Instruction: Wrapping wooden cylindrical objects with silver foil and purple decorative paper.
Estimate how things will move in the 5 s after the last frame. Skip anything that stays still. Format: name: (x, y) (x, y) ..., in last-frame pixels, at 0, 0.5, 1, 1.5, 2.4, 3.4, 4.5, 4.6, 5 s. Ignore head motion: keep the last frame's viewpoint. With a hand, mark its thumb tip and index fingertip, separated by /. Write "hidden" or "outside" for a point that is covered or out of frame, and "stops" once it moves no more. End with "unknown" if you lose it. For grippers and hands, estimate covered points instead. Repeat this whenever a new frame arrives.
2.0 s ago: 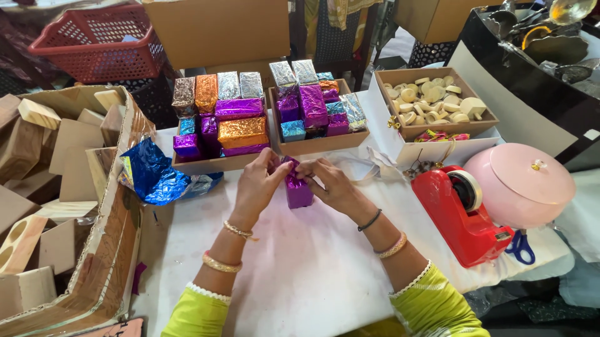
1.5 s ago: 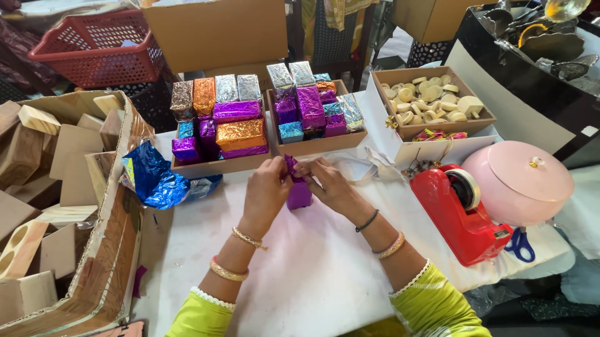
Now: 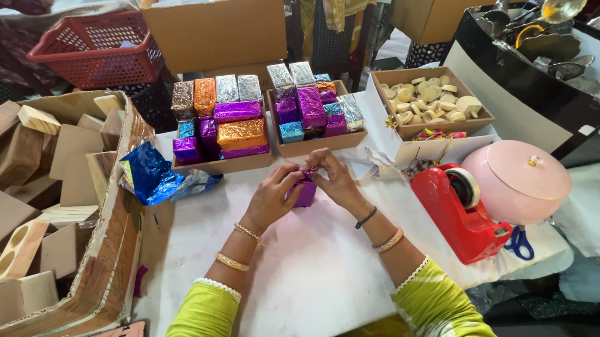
left hand: (303, 186)/(299, 173) (296, 180)/(294, 168) (295, 178)/(296, 172) (295, 179)/(295, 174) (293, 178)/(295, 172) (299, 181)/(293, 178) stops
right hand: (310, 177)/(309, 159) (306, 181)/(302, 168) (306, 178)/(305, 166) (304, 178)/(303, 159) (307, 179)/(305, 172) stops

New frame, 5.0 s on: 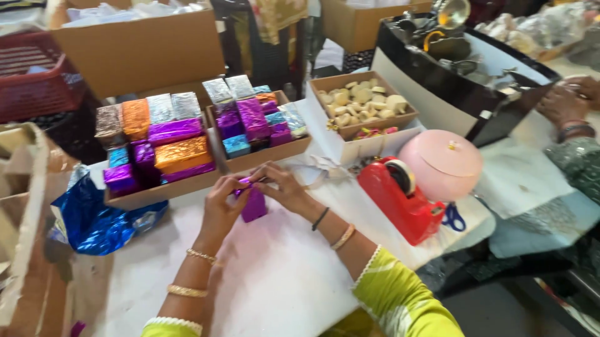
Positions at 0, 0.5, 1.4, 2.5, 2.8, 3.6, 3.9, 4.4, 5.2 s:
purple and silver foil sheet: (252, 201) (253, 202) (286, 216) (262, 202) (264, 201) (270, 202) (245, 187) (234, 187) (237, 194)
left hand: (250, 192)/(246, 185) (250, 194)/(246, 187) (304, 242)/(308, 236) (243, 186)/(241, 187) (257, 190)/(246, 178) (277, 209)/(260, 179) (251, 190)/(235, 175) (226, 187)/(226, 186) (228, 194)/(225, 195)
right hand: (256, 186)/(252, 180) (281, 195)/(280, 188) (444, 204)/(450, 198) (264, 208)/(259, 176) (261, 191)/(261, 180) (283, 169)/(281, 177) (276, 177)/(276, 178) (255, 208)/(254, 193) (261, 215)/(260, 203)

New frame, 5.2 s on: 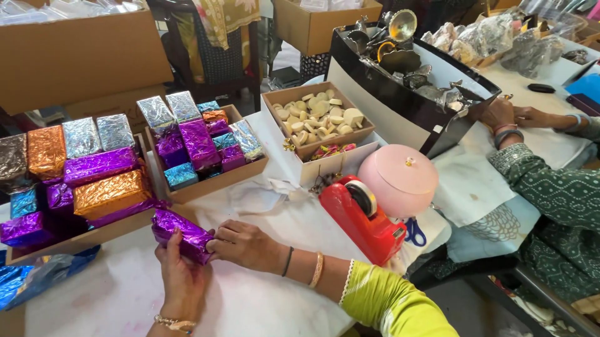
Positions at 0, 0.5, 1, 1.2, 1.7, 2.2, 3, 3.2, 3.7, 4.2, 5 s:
purple and silver foil sheet: (183, 235) (182, 233) (186, 234) (187, 233) (197, 224) (205, 216) (204, 236) (208, 239) (207, 222) (211, 217) (214, 226)
left hand: (173, 234)/(171, 232) (171, 231)/(172, 230) (176, 229)/(166, 228) (183, 229)/(163, 228) (177, 226)/(164, 224) (182, 226)/(167, 226) (185, 242)/(169, 215) (185, 240)/(173, 216) (199, 233)/(181, 217) (215, 239)/(202, 229) (221, 245)/(215, 240)
right hand: (213, 261)/(210, 248) (220, 259)/(199, 259) (216, 267)/(224, 244) (214, 257)/(213, 233) (228, 216)/(225, 211) (237, 198)/(232, 194) (215, 241)/(207, 215) (220, 235)/(213, 215) (215, 240)/(210, 209) (224, 225)/(217, 204) (224, 225)/(216, 211)

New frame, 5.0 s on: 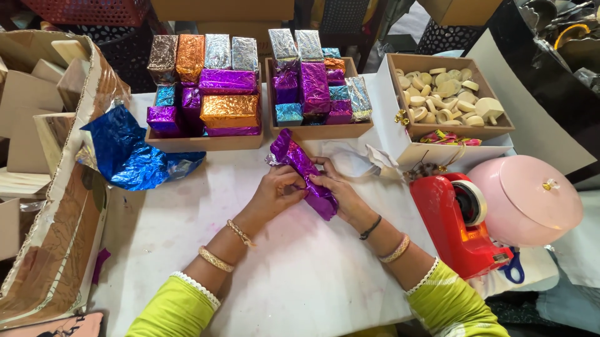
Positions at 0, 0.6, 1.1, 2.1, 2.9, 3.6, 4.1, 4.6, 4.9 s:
purple and silver foil sheet: (305, 174) (312, 173) (318, 197) (319, 204) (307, 195) (308, 204) (292, 198) (289, 190) (289, 201)
pale wooden block: hidden hidden (315, 187) (315, 187) (317, 175) (328, 166) (324, 168) (330, 161) (322, 164)
left hand: (306, 194)/(302, 187) (301, 206)/(302, 202) (305, 235)/(308, 233) (294, 205)/(291, 173) (285, 197)/(282, 172) (286, 200)/(275, 195) (304, 203)/(281, 185) (307, 211)/(296, 188) (326, 215)/(295, 199)
right hand: (314, 177)/(309, 162) (329, 158)/(316, 155) (326, 171)/(324, 163) (346, 162)/(349, 142) (316, 195)/(316, 161) (328, 182)/(330, 152) (321, 185)/(327, 153) (325, 179)/(332, 148) (318, 184)/(326, 151)

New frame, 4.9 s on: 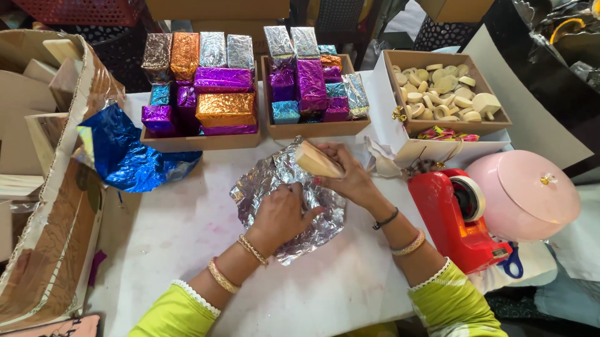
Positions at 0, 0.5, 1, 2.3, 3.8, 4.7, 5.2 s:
purple and silver foil sheet: (287, 198) (286, 197) (280, 202) (287, 205) outside outside outside
pale wooden block: (319, 161) (326, 150) (307, 172) (315, 171) hidden hidden (308, 152)
left hand: (324, 212)/(293, 197) (331, 227)/(305, 202) (324, 222)/(308, 194) (279, 184)/(291, 177) outside outside outside
right hand: (316, 181)/(323, 148) (322, 166)/(330, 139) (309, 193)/(312, 159) (307, 182)/(308, 151) unknown

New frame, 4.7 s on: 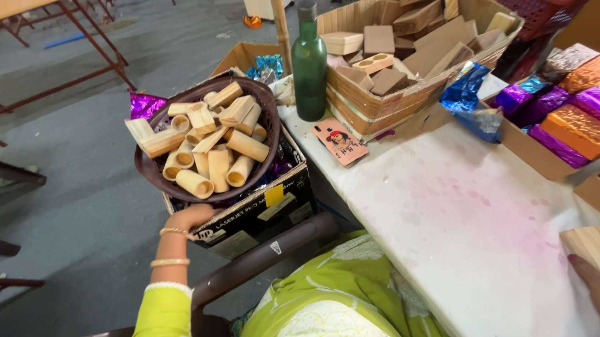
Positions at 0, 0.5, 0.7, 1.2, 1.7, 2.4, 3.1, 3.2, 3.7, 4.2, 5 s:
purple and silver foil sheet: (190, 213) (177, 210) (177, 210) (177, 210) (177, 210) (177, 210) (177, 210) (177, 210) (177, 210) (177, 210) hidden
crumpled purple and silver foil sheet: hidden hidden hidden (283, 163) (276, 156) (294, 129) (475, 244) (479, 253) (490, 232) (504, 229) (492, 229)
small blue foil scrap: hidden hidden hidden hidden hidden (274, 169) (395, 189) (395, 189) (391, 206) (281, 137) hidden
left hand: (224, 210)/(216, 213) (242, 187)/(239, 188) (272, 168)/(275, 163) (276, 159)/(274, 156) (274, 158)/(271, 142) (289, 113)/(284, 111) (482, 242)/(493, 231) (487, 258)/(507, 244) (394, 207)/(398, 195) (289, 143)/(279, 134) (241, 182)/(243, 184)

